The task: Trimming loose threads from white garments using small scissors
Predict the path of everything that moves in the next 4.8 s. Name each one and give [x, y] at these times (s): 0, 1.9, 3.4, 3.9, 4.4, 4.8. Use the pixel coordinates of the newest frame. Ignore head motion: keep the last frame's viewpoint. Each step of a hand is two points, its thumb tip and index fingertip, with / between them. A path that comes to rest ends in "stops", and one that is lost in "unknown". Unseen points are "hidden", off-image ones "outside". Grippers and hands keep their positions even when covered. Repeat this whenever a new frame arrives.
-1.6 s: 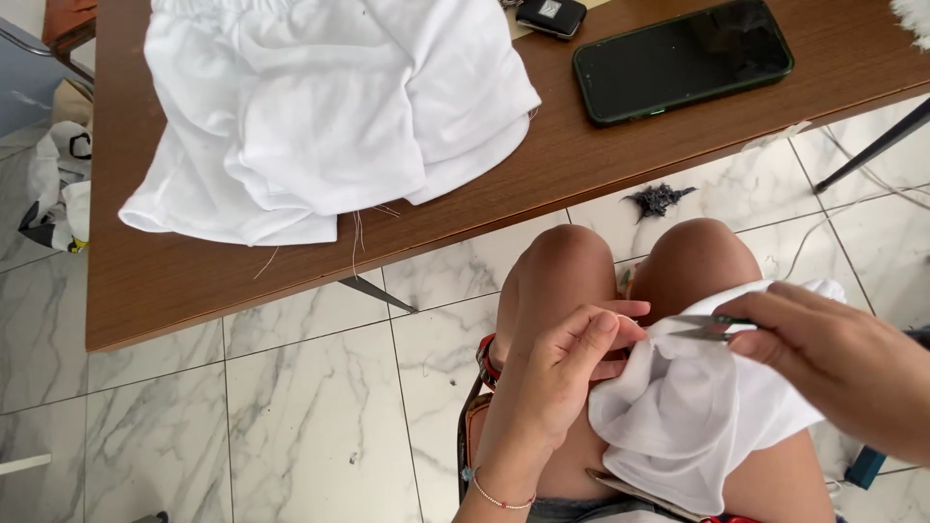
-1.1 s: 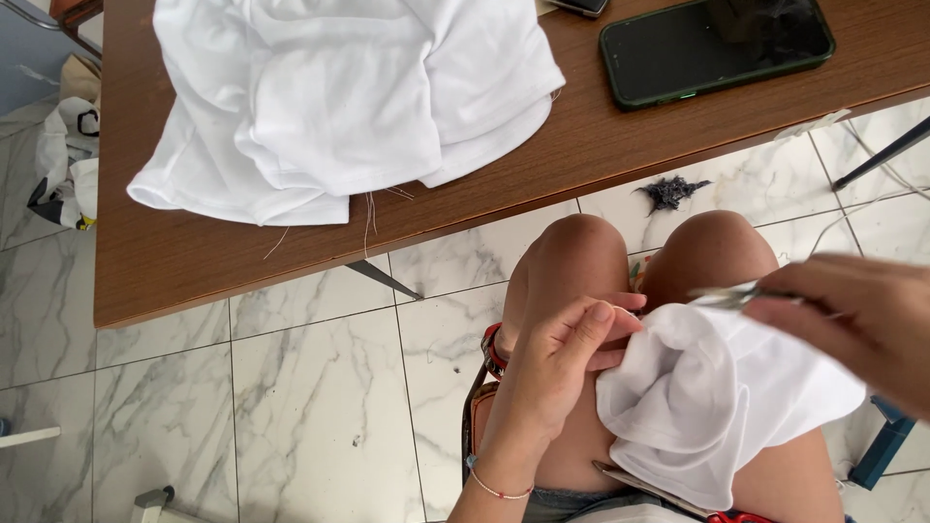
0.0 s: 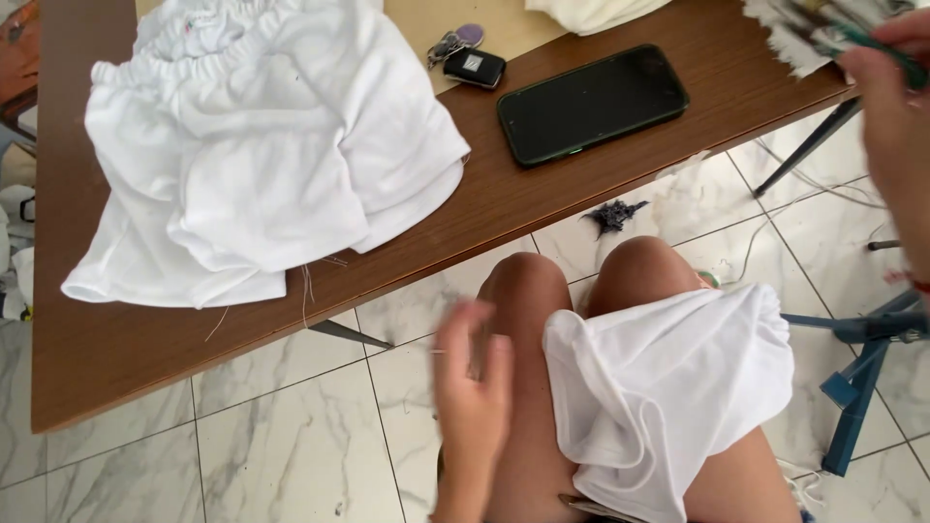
green-handled thread snips: [850, 35] [759, 39] [759, 39] [759, 39] [759, 39] [725, 43]
white shorts: [283, 160] [283, 160] [519, 324] [738, 474] [709, 341] [668, 333]

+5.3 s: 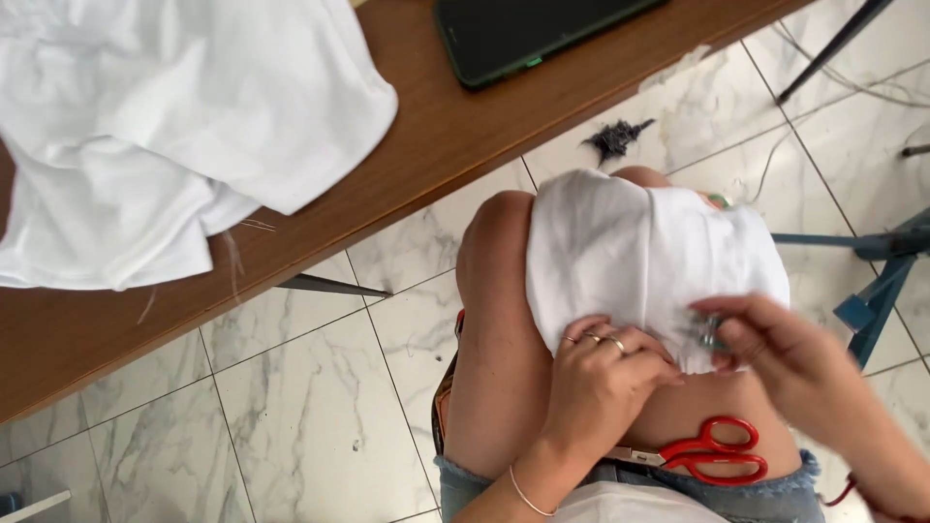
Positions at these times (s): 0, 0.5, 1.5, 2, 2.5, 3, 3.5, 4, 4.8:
green-handled thread snips: [711, 333] [748, 370] [729, 391] [704, 376] [738, 377] [784, 404] [774, 398] [709, 407] [696, 406]
white shorts: [654, 269] [661, 271] [664, 276] [660, 275] [661, 278] [677, 293] stops
left hand: [680, 362]/[670, 375] [667, 349]/[665, 363] [655, 348]/[668, 362] [663, 353]/[656, 357] [617, 351]/[634, 343] [673, 374]/[662, 373] [649, 369]/[647, 364] [655, 377]/[641, 380] [648, 379]/[636, 383]
right hand: [734, 327]/[708, 311] [729, 386]/[740, 356] [706, 406]/[731, 381] [693, 391]/[732, 403] [725, 384]/[737, 358] [751, 410]/[771, 396] [741, 424]/[767, 383] [698, 421]/[725, 424] [694, 415]/[724, 424]

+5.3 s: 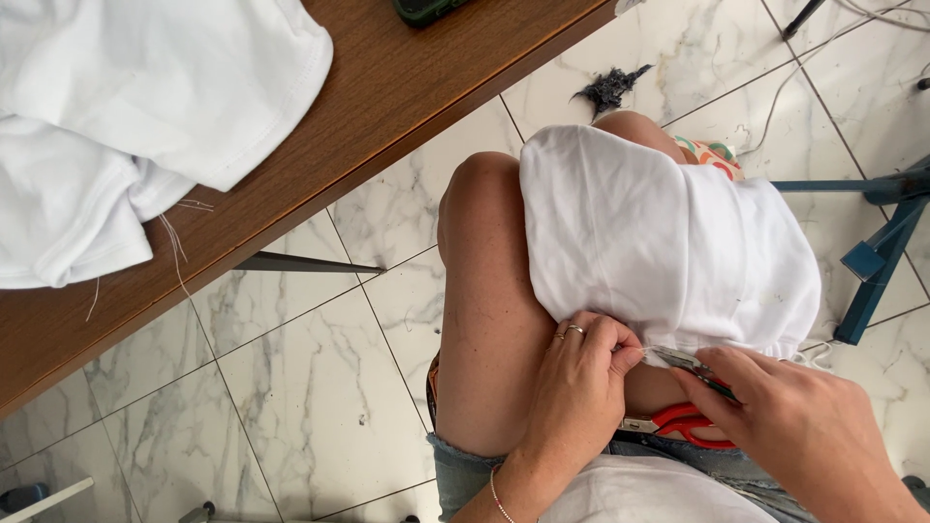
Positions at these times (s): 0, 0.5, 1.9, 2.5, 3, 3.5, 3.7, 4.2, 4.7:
green-handled thread snips: [696, 369] [720, 373] [883, 346] [738, 350] [763, 324] [812, 357] [800, 341] [803, 354] [765, 340]
white shorts: [668, 250] [666, 251] [681, 273] [672, 261] [666, 263] [677, 262] [679, 259] [677, 260] [685, 255]
left hand: [634, 348]/[623, 353] [638, 355]/[628, 355] [651, 295]/[655, 322] [660, 318]/[668, 307] [711, 313]/[708, 327] [727, 308]/[725, 315] [769, 332]/[732, 321] [742, 313]/[722, 322] [730, 305]/[720, 313]
right hand: [694, 379]/[725, 387] [704, 385]/[734, 376] [797, 339]/[857, 323] [711, 365]/[727, 349] [754, 330]/[747, 344] [787, 361]/[781, 363] [790, 348]/[782, 355] [771, 357]/[775, 353] [753, 352]/[774, 354]

